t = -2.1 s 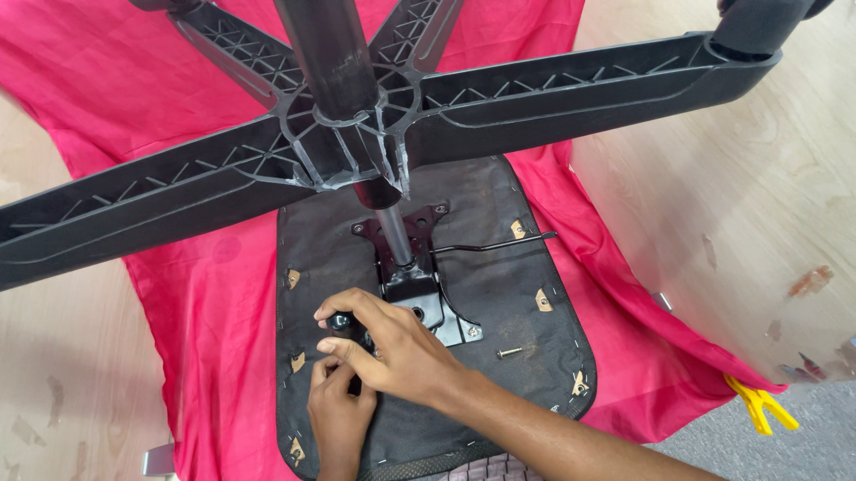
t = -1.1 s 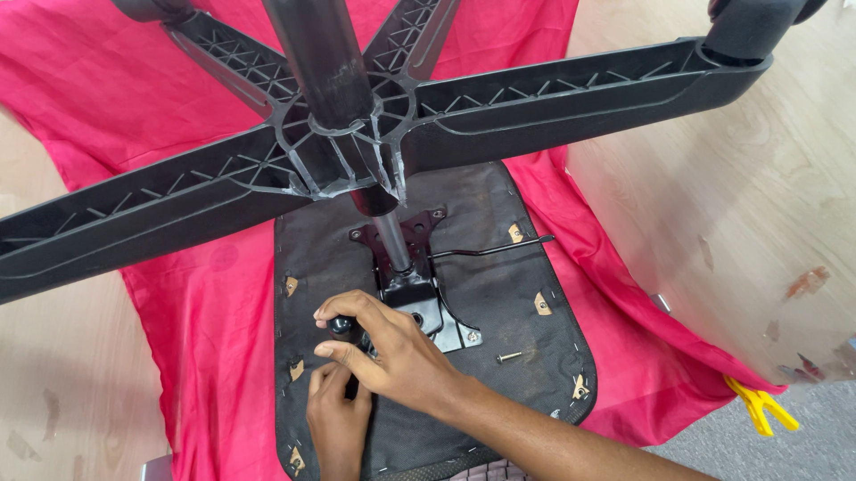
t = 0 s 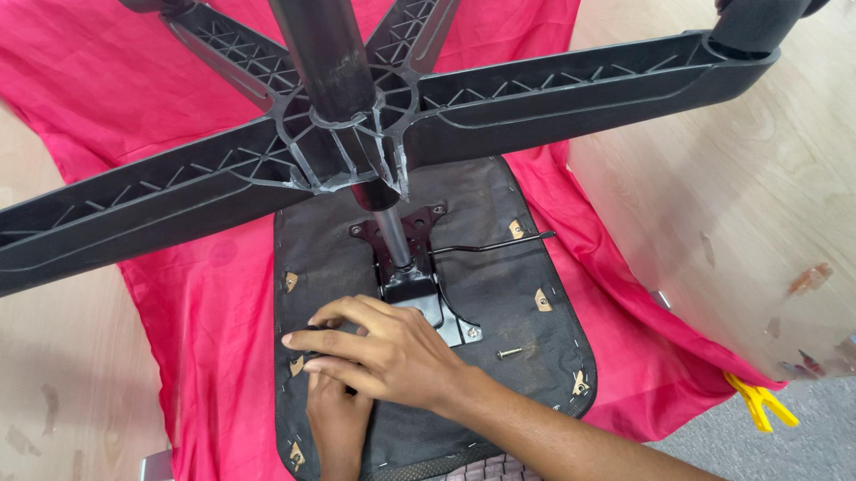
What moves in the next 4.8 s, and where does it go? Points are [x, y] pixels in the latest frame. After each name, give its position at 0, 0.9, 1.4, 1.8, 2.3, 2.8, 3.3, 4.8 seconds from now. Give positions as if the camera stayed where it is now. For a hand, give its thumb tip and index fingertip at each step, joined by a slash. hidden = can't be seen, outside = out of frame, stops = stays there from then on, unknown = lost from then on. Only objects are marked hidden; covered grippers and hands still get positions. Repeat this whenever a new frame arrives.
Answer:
black-handled screwdriver: [325, 334] [330, 323] [334, 327] [338, 324] [336, 330] [337, 335] [334, 331] [337, 320]
right hand: [310, 369]/[289, 341] [335, 340]/[308, 320] [321, 347]/[302, 323] [329, 346]/[315, 320] [340, 339]/[318, 318] [337, 346]/[323, 325] [329, 347]/[321, 314] [346, 326]/[319, 306]

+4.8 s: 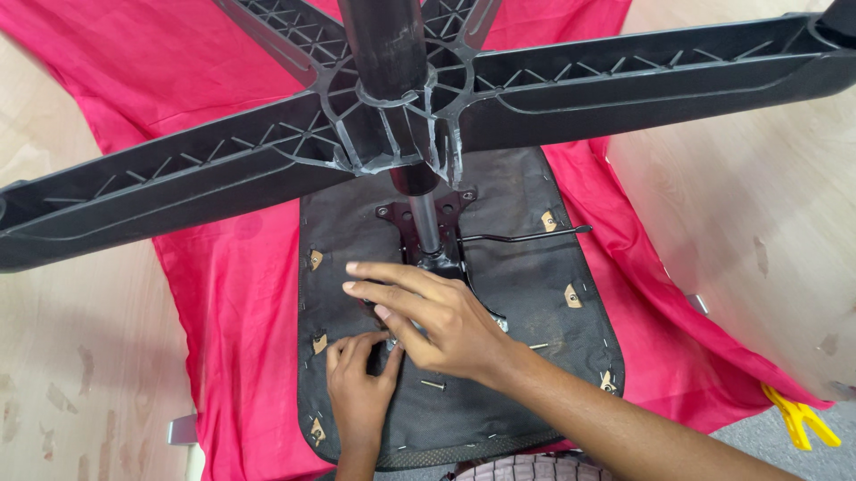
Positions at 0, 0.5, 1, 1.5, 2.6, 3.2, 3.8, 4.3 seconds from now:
right hand: [383, 314]/[357, 292] [367, 327]/[363, 294] [371, 315]/[352, 295] [367, 329]/[360, 301] [375, 326]/[362, 296] [372, 324]/[363, 295] [371, 316]/[352, 291] [364, 333]/[356, 301]

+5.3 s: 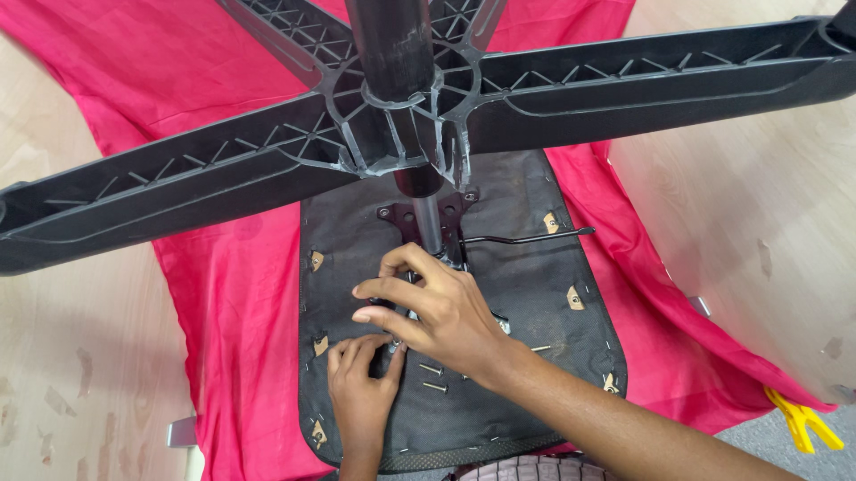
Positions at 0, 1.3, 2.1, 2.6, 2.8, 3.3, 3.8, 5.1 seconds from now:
black-handled screwdriver: [380, 303] [370, 307] [376, 309] [367, 317] [370, 308] [370, 317] [371, 310] [368, 320]
right hand: [363, 317]/[362, 292] [362, 323]/[357, 292] [362, 331]/[350, 305] [364, 332]/[348, 307] [365, 331]/[346, 310] [373, 328]/[350, 304] [369, 333]/[352, 308] [362, 331]/[348, 301]

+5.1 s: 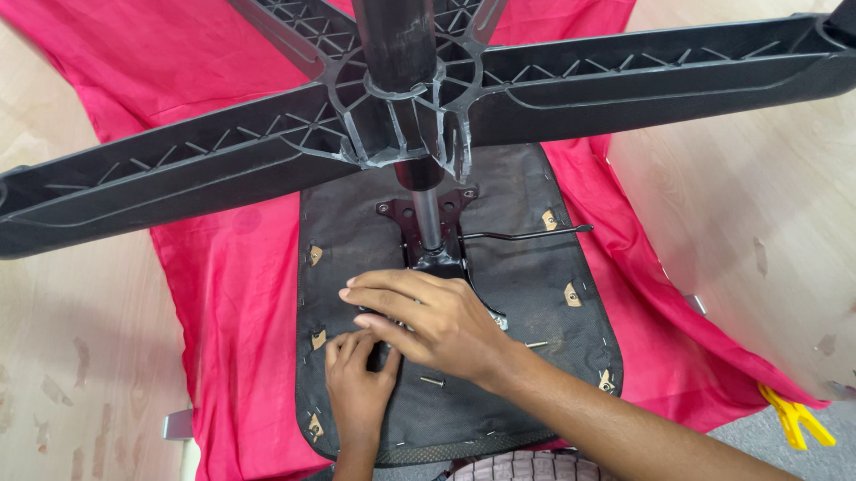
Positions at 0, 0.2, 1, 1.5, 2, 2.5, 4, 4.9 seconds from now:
left hand: [397, 347]/[379, 333] [397, 346]/[377, 333] [396, 346]/[382, 335] [397, 346]/[382, 335] [397, 347]/[379, 332] [397, 347]/[379, 332] [396, 345]/[378, 331] [374, 352]/[372, 333]
right hand: [361, 323]/[348, 292] [367, 325]/[345, 294] [380, 315]/[357, 293] [383, 316]/[353, 285] [371, 322]/[354, 291] [370, 321]/[353, 293] [366, 324]/[353, 301] [362, 326]/[336, 298]

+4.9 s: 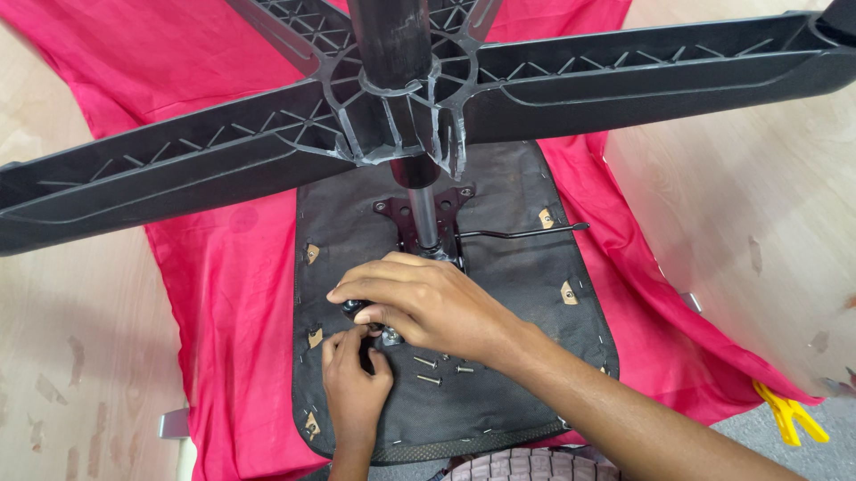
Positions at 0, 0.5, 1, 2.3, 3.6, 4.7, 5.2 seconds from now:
black-handled screwdriver: [358, 310] [373, 298] [377, 298] [363, 305] [506, 313] [526, 258] [527, 226]
silver screw: hidden hidden hidden hidden [400, 316] [463, 204] [470, 194]
left hand: [373, 350]/[370, 331] [370, 353]/[373, 329] [372, 352]/[374, 328] [379, 344]/[375, 332] [414, 315]/[405, 316] [426, 292]/[408, 267] [413, 307]/[400, 271]
right hand: [361, 324]/[334, 296] [372, 313]/[357, 276] [378, 317]/[362, 283] [359, 320]/[340, 291] [461, 241]/[470, 236] [468, 201]/[475, 205] [473, 189]/[485, 187]

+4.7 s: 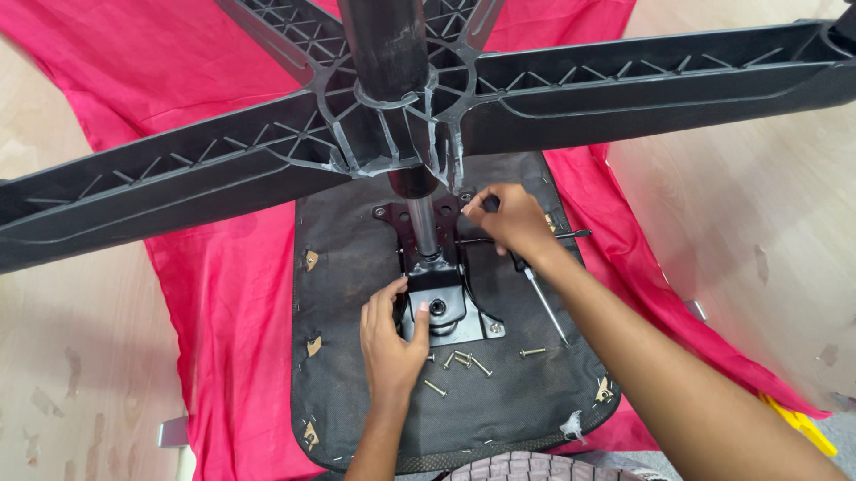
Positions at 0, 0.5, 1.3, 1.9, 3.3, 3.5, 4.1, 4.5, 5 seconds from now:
black-handled screwdriver: [526, 269] [527, 233] [526, 233] hidden hidden hidden hidden [519, 243] [527, 247]
left hand: [423, 304]/[405, 278] [410, 318]/[396, 281] [407, 315]/[413, 280] [411, 318]/[418, 283] [407, 325]/[421, 287] [406, 327]/[421, 290] [404, 326]/[419, 290] [404, 325]/[422, 297] [406, 325]/[417, 290]
right hand: [466, 209]/[474, 213] [471, 194]/[484, 192] [467, 189]/[483, 182] [467, 194]/[481, 180] [469, 208]/[478, 188] [471, 207]/[477, 188] [475, 209]/[472, 181] [474, 214]/[467, 193] [478, 210]/[476, 185]

